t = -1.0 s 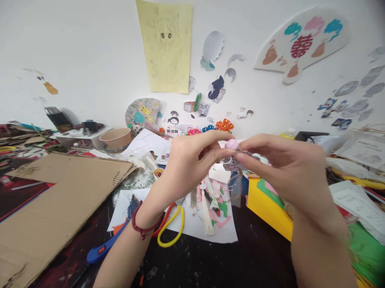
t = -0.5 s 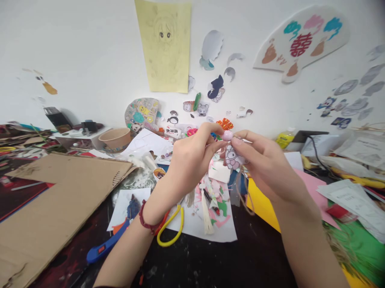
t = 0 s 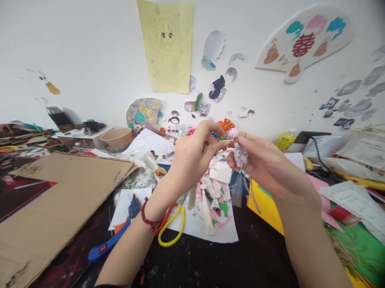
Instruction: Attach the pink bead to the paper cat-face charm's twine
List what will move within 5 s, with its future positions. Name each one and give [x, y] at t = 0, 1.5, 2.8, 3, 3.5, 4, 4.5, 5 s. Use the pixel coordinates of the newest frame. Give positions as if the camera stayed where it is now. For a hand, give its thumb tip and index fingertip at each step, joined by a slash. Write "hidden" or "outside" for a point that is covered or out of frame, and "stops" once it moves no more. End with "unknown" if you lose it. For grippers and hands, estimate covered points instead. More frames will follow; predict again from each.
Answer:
paper cat-face charm with twine loop and pink bell bead: [240, 156] [242, 156] [258, 150] [262, 161] [266, 159] [267, 156] [263, 154] [243, 157]
left hand: [230, 143]/[223, 138] [229, 146]/[226, 150] [225, 136]/[218, 141] [230, 143]/[226, 147] [249, 162]/[248, 165] [248, 160]/[244, 159] [237, 148]/[233, 153] [232, 145]/[231, 149]
right hand: [236, 138]/[230, 145] [236, 137]/[232, 156] [243, 157]/[242, 142] [250, 158]/[241, 140] [253, 153]/[245, 142] [259, 155]/[255, 138] [260, 148]/[251, 138] [242, 156]/[238, 135]

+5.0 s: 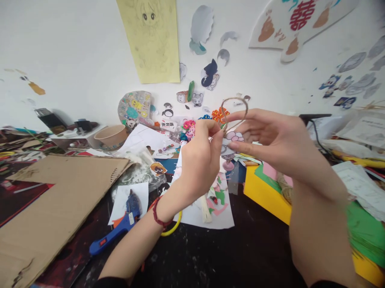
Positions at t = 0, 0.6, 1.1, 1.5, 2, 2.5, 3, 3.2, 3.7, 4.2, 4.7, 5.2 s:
paper cat-face charm with twine loop and pink bell bead: [230, 144] [205, 133] [182, 121] [193, 126] [191, 125] [197, 128] [202, 133] [200, 132] [214, 126] [212, 145] hidden hidden
left hand: [219, 132]/[217, 136] [193, 119]/[197, 121] [168, 108]/[170, 111] [177, 112]/[179, 116] [171, 109]/[174, 112] [180, 109]/[183, 113] [185, 114]/[186, 117] [186, 115]/[187, 118] [185, 124]/[184, 123] [190, 124]/[192, 123] [210, 133]/[215, 126] [206, 135]/[218, 126]
right hand: [229, 142]/[224, 121] [206, 154]/[215, 154] [204, 143]/[211, 152] [189, 160]/[194, 151] [193, 166]/[198, 145] [195, 163]/[199, 159] [193, 168]/[195, 162] [192, 164]/[196, 164] [204, 141]/[208, 146] [215, 143]/[215, 144] [215, 150]/[209, 151] [209, 151]/[210, 168]

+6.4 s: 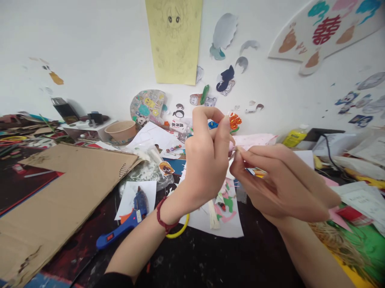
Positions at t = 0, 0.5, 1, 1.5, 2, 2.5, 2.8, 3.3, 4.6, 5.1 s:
paper cat-face charm with twine loop and pink bell bead: hidden hidden hidden [233, 150] [238, 155] [255, 131] [262, 126] [268, 125] hidden hidden
left hand: [228, 122]/[226, 122] [234, 123]/[234, 124] [232, 122]/[227, 123] [235, 128]/[233, 124] [235, 128]/[236, 128] [251, 143]/[255, 140] [258, 149]/[261, 153] [229, 123]/[222, 127] [206, 129]/[205, 130] [206, 130]/[206, 128]
right hand: [239, 156]/[233, 161] [231, 151]/[231, 139] [228, 150]/[231, 142] [220, 163]/[230, 145] [237, 150]/[237, 146] [262, 135]/[257, 143] [275, 131]/[265, 137] [275, 134]/[265, 139] unknown

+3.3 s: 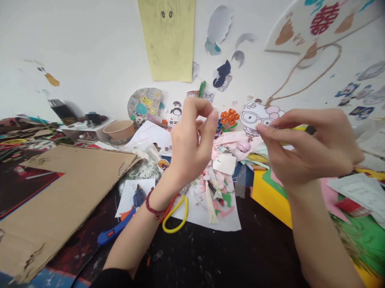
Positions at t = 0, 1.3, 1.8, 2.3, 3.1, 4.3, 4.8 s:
paper cat-face charm with twine loop and pink bell bead: [260, 119] hidden hidden [230, 133] [233, 133] [238, 130] [237, 129]
thin metal pin: hidden hidden [196, 126] [201, 133] [197, 132] [196, 132] [200, 133]
left hand: [219, 118]/[213, 122] [202, 125]/[201, 127] [201, 126]/[202, 125] [204, 132]/[206, 132] [201, 131]/[202, 132] [201, 132]/[203, 132] [208, 131]/[208, 132]

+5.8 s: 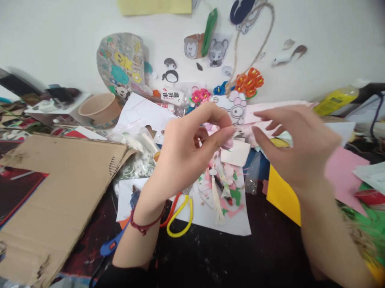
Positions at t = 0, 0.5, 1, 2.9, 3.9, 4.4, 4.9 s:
paper cat-face charm with twine loop and pink bell bead: [229, 110] [198, 92] [189, 87] [132, 64] [171, 87] [173, 88] [175, 90]
pink paper charm with twine loop and tassel: [220, 140] [220, 140] hidden hidden [211, 130] [213, 130] [210, 135]
thin metal pin: [191, 130] [180, 126] [172, 127] hidden [158, 121] [162, 121] [165, 121]
left hand: [232, 129]/[229, 135] [203, 116]/[199, 120] [198, 115]/[193, 121] [159, 109]/[154, 121] [187, 110]/[181, 110] unknown
right hand: [259, 129]/[256, 116] [223, 123]/[225, 129] [224, 114]/[231, 124] unknown

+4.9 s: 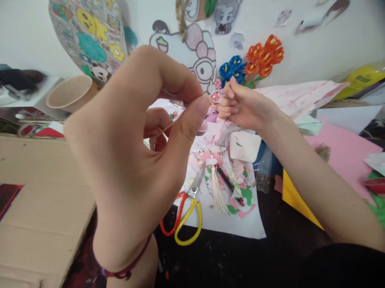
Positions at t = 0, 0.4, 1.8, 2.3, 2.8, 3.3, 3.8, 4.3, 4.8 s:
paper cat-face charm with twine loop and pink bell bead: [186, 62] [192, 66] hidden hidden [198, 77] [202, 88] [202, 93] [200, 94] [200, 95]
pink paper charm with twine loop and tassel: [224, 132] [220, 134] [217, 132] [221, 126] [222, 127] [225, 127] [227, 129] [241, 131] [239, 132]
thin metal pin: [168, 127] [173, 129] hidden hidden [179, 127] [184, 129] [188, 127] hidden hidden
left hand: [204, 112]/[210, 102] [204, 105]/[203, 107] unknown
right hand: [226, 71]/[235, 98] [213, 85]/[227, 109] [219, 123]/[223, 122] [223, 118]/[226, 117] [223, 119]/[226, 119] [228, 117]/[231, 119] [230, 119]/[234, 122] [246, 118]/[244, 121] [244, 119]/[243, 122]

